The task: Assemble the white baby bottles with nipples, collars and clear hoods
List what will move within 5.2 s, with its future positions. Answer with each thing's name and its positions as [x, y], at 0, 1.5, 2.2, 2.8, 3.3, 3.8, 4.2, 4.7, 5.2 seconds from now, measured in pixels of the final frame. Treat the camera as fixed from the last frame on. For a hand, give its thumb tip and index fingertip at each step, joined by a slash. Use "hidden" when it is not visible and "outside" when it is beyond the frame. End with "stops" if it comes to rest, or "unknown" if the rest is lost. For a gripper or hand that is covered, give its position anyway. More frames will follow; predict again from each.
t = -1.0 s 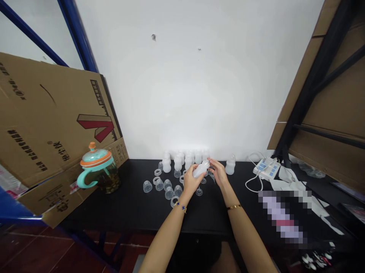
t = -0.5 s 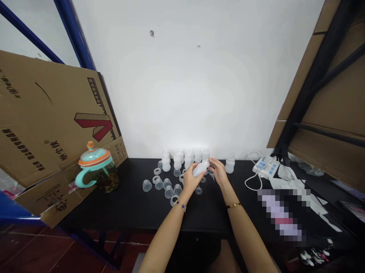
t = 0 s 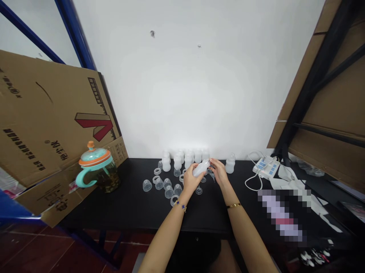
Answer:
left hand: [204, 172]/[200, 165] [203, 173]/[199, 164] [200, 172]/[201, 165] [202, 173]/[199, 164] [203, 170]/[199, 167] [199, 165]/[204, 169] [197, 165]/[207, 174] [198, 165]/[204, 168] [202, 168]/[200, 167]

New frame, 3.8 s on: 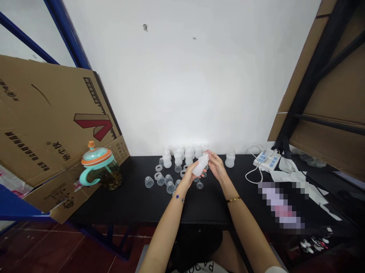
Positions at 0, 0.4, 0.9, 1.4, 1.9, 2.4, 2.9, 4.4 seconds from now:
left hand: [198, 160]/[204, 164] [197, 161]/[207, 168] [198, 161]/[204, 164] [202, 164]/[200, 162] [204, 166]/[199, 160] [203, 167]/[199, 160] [200, 167]/[200, 160] [202, 164]/[205, 166]
right hand: [209, 155]/[207, 152] [211, 155]/[208, 152] [210, 156]/[207, 152] [209, 156]/[208, 153] [209, 156]/[210, 156] [209, 156]/[209, 157] [207, 156]/[209, 159] [208, 156]/[204, 154]

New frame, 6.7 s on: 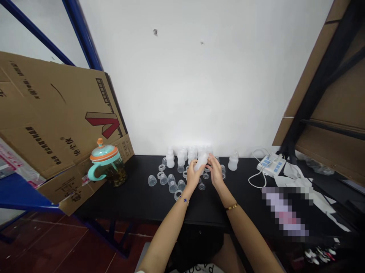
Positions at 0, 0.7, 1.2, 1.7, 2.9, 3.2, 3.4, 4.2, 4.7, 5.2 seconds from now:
white baby bottle with nipple and collar: [201, 162] [201, 163] [200, 162] [201, 161] [202, 162] [205, 162] [206, 162] [185, 156] [187, 157] [197, 162]
left hand: [204, 165]/[201, 162] [198, 160]/[198, 159] [199, 161]/[198, 157] [200, 161]/[199, 156] [201, 162]/[199, 156] [203, 164]/[202, 157] [205, 166]/[203, 159] [187, 157]/[186, 156] [188, 158]/[187, 157] [196, 160]/[195, 159]
right hand: [210, 158]/[209, 154] [203, 162]/[203, 156] [203, 162]/[203, 155] [203, 163]/[204, 156] [203, 164]/[205, 155] [205, 166]/[207, 155] [206, 168]/[207, 156] [217, 159]/[215, 159] [220, 167]/[223, 165] [218, 158]/[219, 160]

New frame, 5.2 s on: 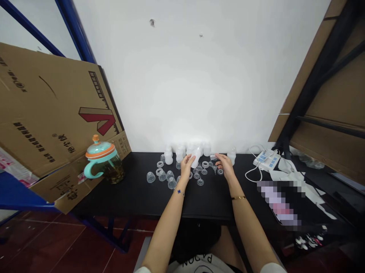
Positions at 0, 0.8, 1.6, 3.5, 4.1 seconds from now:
white baby bottle with nipple and collar: [196, 158] [195, 159] [198, 160] [203, 165] [203, 165]
clear bottle hood: [217, 160] [215, 158] [215, 159] [219, 153] [214, 153]
left hand: [195, 156]/[193, 155] [191, 156]/[197, 157] [196, 157]/[200, 159] [201, 162]/[203, 162] [202, 163]/[203, 163]
right hand: [216, 154]/[217, 156] [218, 155]/[215, 152] [216, 154]/[215, 154] [223, 152]/[224, 149] [216, 153]/[216, 149]

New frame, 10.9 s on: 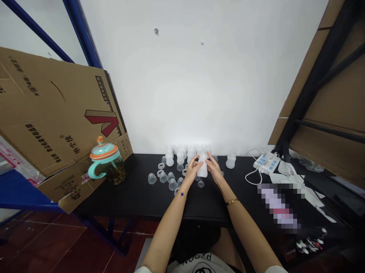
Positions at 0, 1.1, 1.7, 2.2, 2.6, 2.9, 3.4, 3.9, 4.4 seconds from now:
right hand: [206, 161]/[207, 152] [199, 170]/[206, 152] [199, 168]/[204, 154] stops

